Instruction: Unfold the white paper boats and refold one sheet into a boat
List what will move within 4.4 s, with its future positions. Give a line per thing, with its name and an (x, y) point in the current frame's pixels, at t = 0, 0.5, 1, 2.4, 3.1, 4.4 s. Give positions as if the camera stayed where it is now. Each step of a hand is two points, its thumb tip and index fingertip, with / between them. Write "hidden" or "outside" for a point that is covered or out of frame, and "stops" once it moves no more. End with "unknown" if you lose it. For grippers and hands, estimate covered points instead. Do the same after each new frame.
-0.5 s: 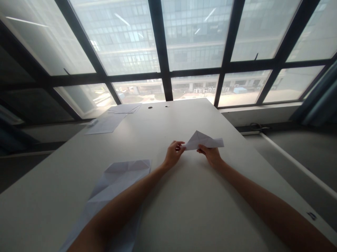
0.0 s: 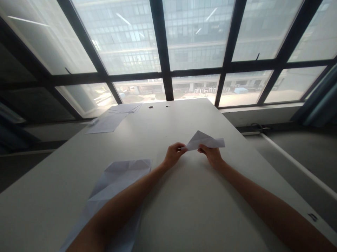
folded white paper triangle: (201, 141) (201, 140) (202, 140) (193, 138) (195, 140) (194, 138)
left hand: (188, 148)/(186, 149) (188, 148)/(185, 143) (187, 146)/(186, 147) stops
right hand: (200, 145)/(202, 143) (200, 145)/(202, 143) (200, 145)/(203, 143) (216, 134)/(212, 138) (211, 143)/(214, 141) (212, 137)/(212, 135)

